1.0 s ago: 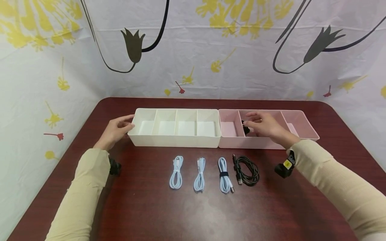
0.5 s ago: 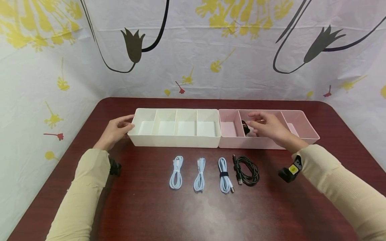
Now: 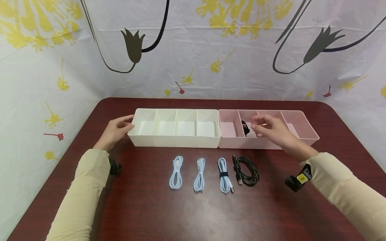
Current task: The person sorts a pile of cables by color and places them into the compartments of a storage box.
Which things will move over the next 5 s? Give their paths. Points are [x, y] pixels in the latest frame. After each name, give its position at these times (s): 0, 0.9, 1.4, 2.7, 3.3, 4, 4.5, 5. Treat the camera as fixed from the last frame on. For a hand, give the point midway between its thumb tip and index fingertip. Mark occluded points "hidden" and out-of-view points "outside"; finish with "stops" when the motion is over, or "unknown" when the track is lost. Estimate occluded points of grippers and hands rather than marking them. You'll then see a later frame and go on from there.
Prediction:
right hand: [255, 123] [253, 144] [251, 151] [247, 160] stops

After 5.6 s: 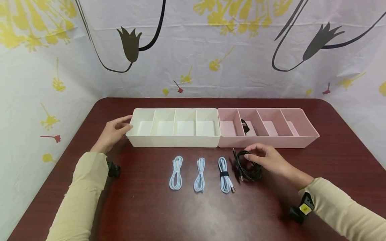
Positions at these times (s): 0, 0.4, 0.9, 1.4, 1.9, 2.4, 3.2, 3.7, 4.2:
coiled black cable: [248, 166] [248, 163] [245, 159] [245, 156] [243, 145] [239, 137] [238, 125] [237, 121] [235, 122]
right hand: [248, 154] [248, 152] [245, 147] [245, 143] [243, 133] [239, 125] [239, 113] [239, 110] [237, 111]

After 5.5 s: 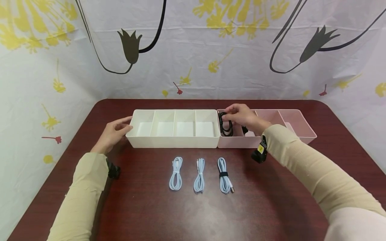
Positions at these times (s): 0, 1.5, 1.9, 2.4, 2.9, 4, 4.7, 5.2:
right hand: [227, 115] [225, 116] [226, 117] [229, 116] [228, 120] [230, 141] [230, 158] [230, 161]

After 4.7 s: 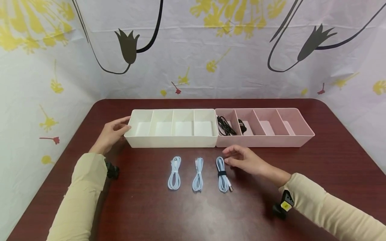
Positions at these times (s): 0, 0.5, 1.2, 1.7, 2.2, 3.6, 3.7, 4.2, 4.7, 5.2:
right hand: [228, 157] [228, 160] [226, 164] [225, 164] [224, 164] [226, 166] [226, 166] [228, 167] [228, 164] [226, 159]

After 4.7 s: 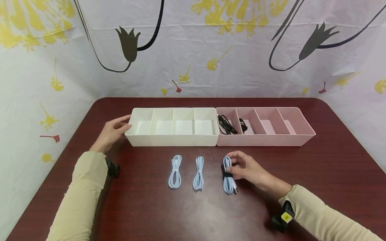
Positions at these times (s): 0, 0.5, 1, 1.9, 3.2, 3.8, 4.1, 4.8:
white cable with black strap: [228, 175] [226, 170] [219, 162] [215, 153] [209, 140] [209, 136] [207, 131] [207, 125]
right hand: [229, 163] [227, 158] [220, 150] [216, 141] [210, 129] [209, 125] [208, 120] [208, 114]

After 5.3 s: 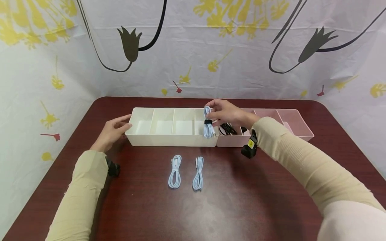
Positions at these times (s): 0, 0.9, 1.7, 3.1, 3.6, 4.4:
white cable with black strap: [208, 122] [208, 119] [203, 124] [200, 129] stops
right hand: [209, 112] [210, 110] [205, 113] [201, 121] [202, 120] [204, 120]

